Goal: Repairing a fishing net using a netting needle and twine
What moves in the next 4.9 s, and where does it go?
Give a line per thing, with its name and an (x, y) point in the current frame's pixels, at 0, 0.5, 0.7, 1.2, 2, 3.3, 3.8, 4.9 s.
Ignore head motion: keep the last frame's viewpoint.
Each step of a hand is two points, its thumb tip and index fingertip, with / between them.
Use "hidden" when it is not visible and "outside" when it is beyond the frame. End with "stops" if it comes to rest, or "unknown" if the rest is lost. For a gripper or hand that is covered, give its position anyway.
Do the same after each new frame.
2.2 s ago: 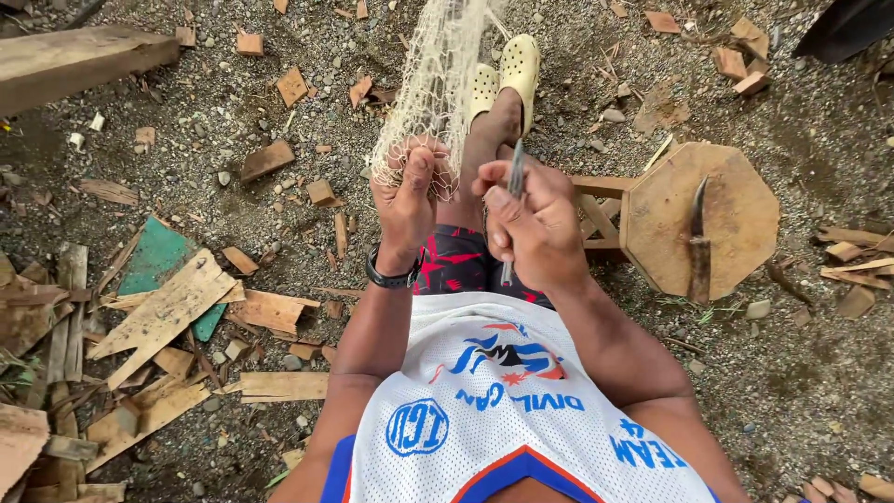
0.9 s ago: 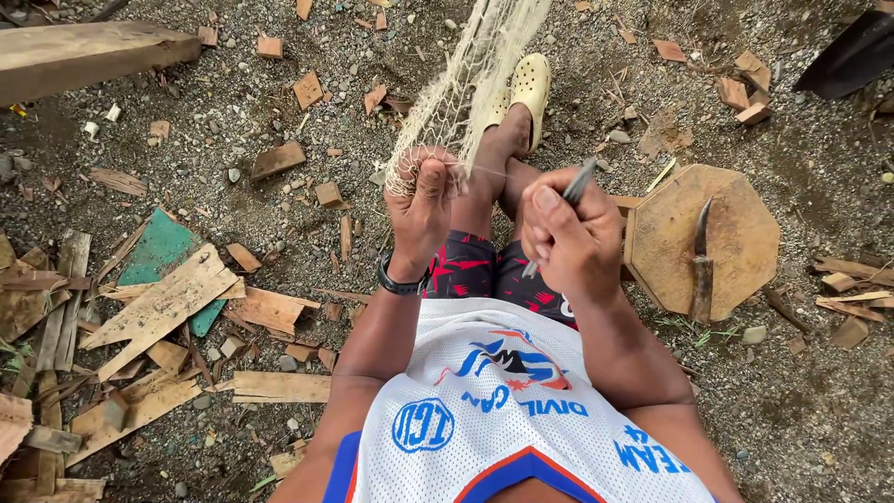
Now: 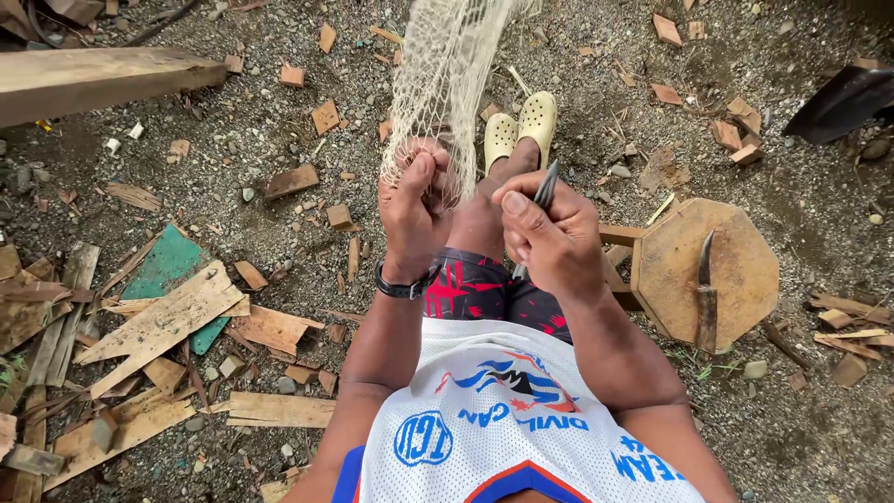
cream fishing net: (437, 101) (464, 113) (466, 128) (456, 126) (451, 149) (460, 146) (473, 150) (463, 145)
gray netting needle: (536, 217) (552, 226) (548, 226) (527, 220) (533, 283) (509, 228) (513, 231) (524, 231)
left hand: (434, 167)/(440, 177) (456, 183)/(456, 184) (443, 185)/(459, 211) (425, 190)/(445, 201) (454, 246)/(444, 229) (425, 216)/(429, 216) (432, 213)/(451, 219) (454, 211)/(461, 205)
right hand: (511, 195)/(501, 197) (530, 205)/(516, 206) (535, 203)/(519, 202) (527, 196)/(515, 190) (533, 288)/(495, 268) (501, 231)/(500, 219) (506, 234)/(505, 226) (522, 364)/(517, 376)

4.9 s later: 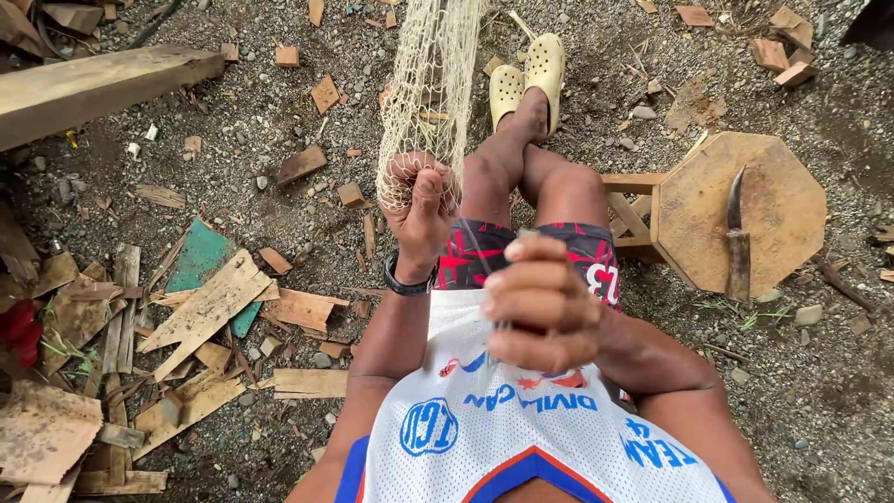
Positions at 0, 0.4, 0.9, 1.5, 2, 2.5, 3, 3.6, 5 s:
cream fishing net: (429, 103) (438, 102) (446, 102) (457, 103) (455, 84) (456, 91) (440, 103) stops
gray netting needle: (491, 191) (494, 191) (492, 185) (481, 186) (573, 238) (519, 186) (498, 221) (524, 242) (529, 247)
left hand: (428, 176)/(437, 169) (427, 177)/(442, 169) (431, 175)/(447, 169) (464, 177)/(474, 177) (464, 162)/(471, 156) (446, 162)/(453, 181) (424, 165)/(439, 169) (419, 173)/(425, 166) (449, 194)/(447, 188)
right hand: (491, 332)/(484, 345) (488, 192)/(480, 182) (483, 188)/(475, 175) (470, 216)/(467, 205) (601, 213)/(573, 213) (478, 185)/(476, 166) (463, 213)/(454, 215) (482, 236)/(473, 238) (534, 230)/(502, 207)

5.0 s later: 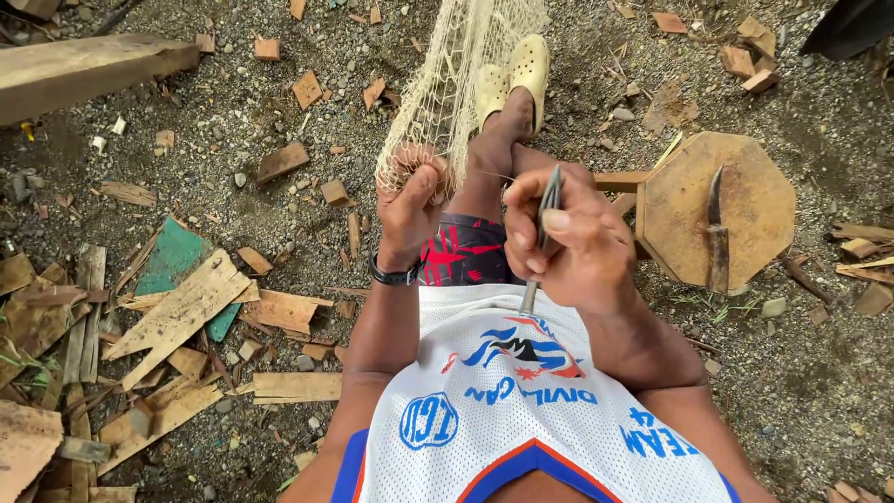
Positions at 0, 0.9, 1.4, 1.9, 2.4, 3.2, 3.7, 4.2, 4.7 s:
cream fishing net: (443, 98) (444, 93) (455, 92) (440, 98) (440, 99) (453, 96) (455, 96) (457, 90) (477, 86)
gray netting needle: (542, 238) (568, 236) (572, 228) (460, 266) (488, 202) (495, 186) (497, 173) stops
left hand: (448, 188)/(445, 183) (466, 187)/(449, 168) (460, 185)/(448, 169) (439, 179)/(443, 161) (420, 170)/(440, 173) (429, 190)/(451, 161) (463, 172)/(475, 176) (444, 149)/(482, 159) (456, 156)/(483, 174)
right hand: (548, 221)/(514, 198) (569, 207)/(530, 196) (567, 202)/(536, 192) (462, 276)/(424, 236) (469, 205)/(462, 184) (481, 189)/(489, 176) (484, 173)/(491, 165) (489, 173)/(489, 162) (486, 180)/(494, 152)

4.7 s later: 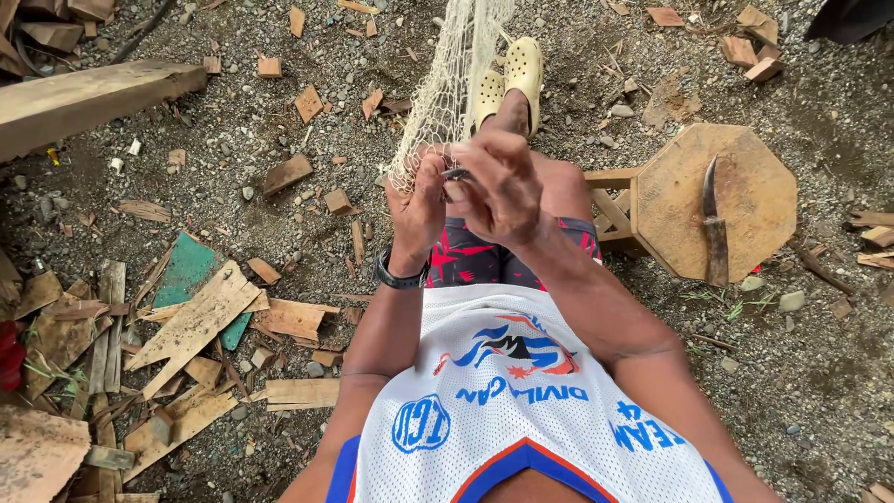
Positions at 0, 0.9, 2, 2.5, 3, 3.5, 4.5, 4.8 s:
cream fishing net: (446, 92) (431, 97) (426, 104) (415, 99) (409, 107) (401, 116) (406, 115) (415, 113)
gray netting needle: (465, 173) (558, 128) (541, 181) (474, 240) (515, 123) (459, 147) (455, 269) (462, 222)
left hand: (430, 161)/(458, 177) (444, 151)/(445, 137) (422, 167)/(434, 171) (381, 151)/(404, 160) (402, 178)/(439, 175) (400, 194)/(432, 189) (404, 178)/(428, 194) (418, 180)/(442, 190)
right hand: (454, 182)/(459, 155) (528, 125)/(525, 110) (519, 137)/(508, 146) (463, 235)/(432, 224) (516, 131)/(505, 118) (461, 147)/(452, 139) (448, 269)/(436, 264) (459, 204)/(459, 192)

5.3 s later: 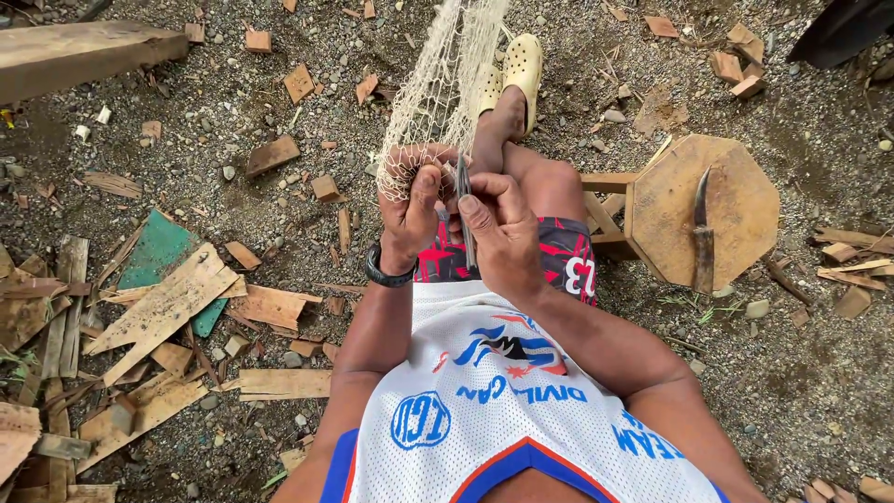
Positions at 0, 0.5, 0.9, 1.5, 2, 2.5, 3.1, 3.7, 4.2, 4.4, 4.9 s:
cream fishing net: (439, 98) (445, 99) (427, 100) (424, 104) (434, 101) (433, 94) (423, 83) (422, 79) (424, 80) (425, 83) (413, 78)
gray netting needle: (467, 212) (514, 167) (610, 203) (525, 194) (518, 212) (527, 215) (521, 180) (490, 232) (450, 236) (423, 235) (550, 156)
left hand: (438, 177)/(455, 186) (439, 172)/(457, 188) (418, 166)/(433, 169) (419, 173)/(437, 179) (431, 187)/(441, 186) (436, 191)/(427, 171) (411, 176)/(416, 170) (418, 174)/(406, 161) (410, 189)/(406, 172) (409, 176)/(411, 167) (387, 150)/(400, 162)
right hand: (463, 198)/(462, 188) (511, 175)/(513, 145) (645, 216)/(629, 199) (502, 197)/(493, 179) (483, 205)/(471, 202) (492, 205)/(481, 206) (498, 154)/(486, 160) (482, 236)/(448, 211) (457, 241)/(419, 213) (456, 236)/(423, 199) (544, 163)/(536, 136)

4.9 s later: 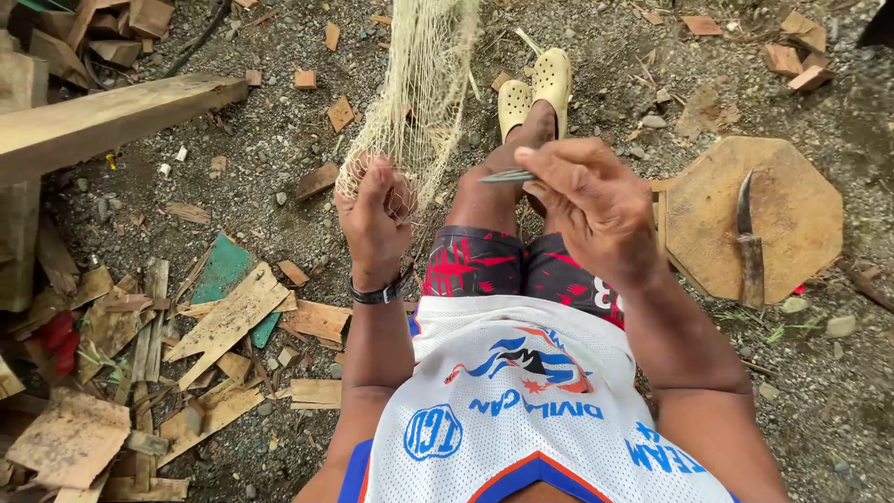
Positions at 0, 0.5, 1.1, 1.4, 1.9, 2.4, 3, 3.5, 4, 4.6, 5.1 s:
cream fishing net: (416, 109) (438, 106) (451, 105) (452, 100) (442, 100) (439, 106) (436, 102) (442, 99) (438, 97) (450, 88) (431, 85)
gray netting needle: (538, 176) (478, 157) (457, 168) (438, 189) (568, 197) (510, 144) (505, 128) (479, 143) (478, 140) (449, 173) (535, 213)
left hand: (395, 175)/(409, 186) (388, 158)/(403, 177) (415, 168)/(435, 187) (420, 170)/(438, 183) (446, 155)/(454, 184) (402, 157)/(411, 188) (397, 167)/(417, 179) (404, 167)/(423, 182) (395, 165)/(416, 187) (433, 171)/(431, 158) (393, 160)/(416, 172)
right hand: (533, 183)/(522, 158) (482, 159)/(475, 153) (466, 186)/(456, 155) (427, 200)/(422, 165) (580, 213)/(572, 188) (488, 162)/(459, 151) (467, 141)/(445, 134) (444, 165)/(432, 151) (453, 154)/(442, 149) (411, 197)/(402, 179) (500, 237)/(481, 228)

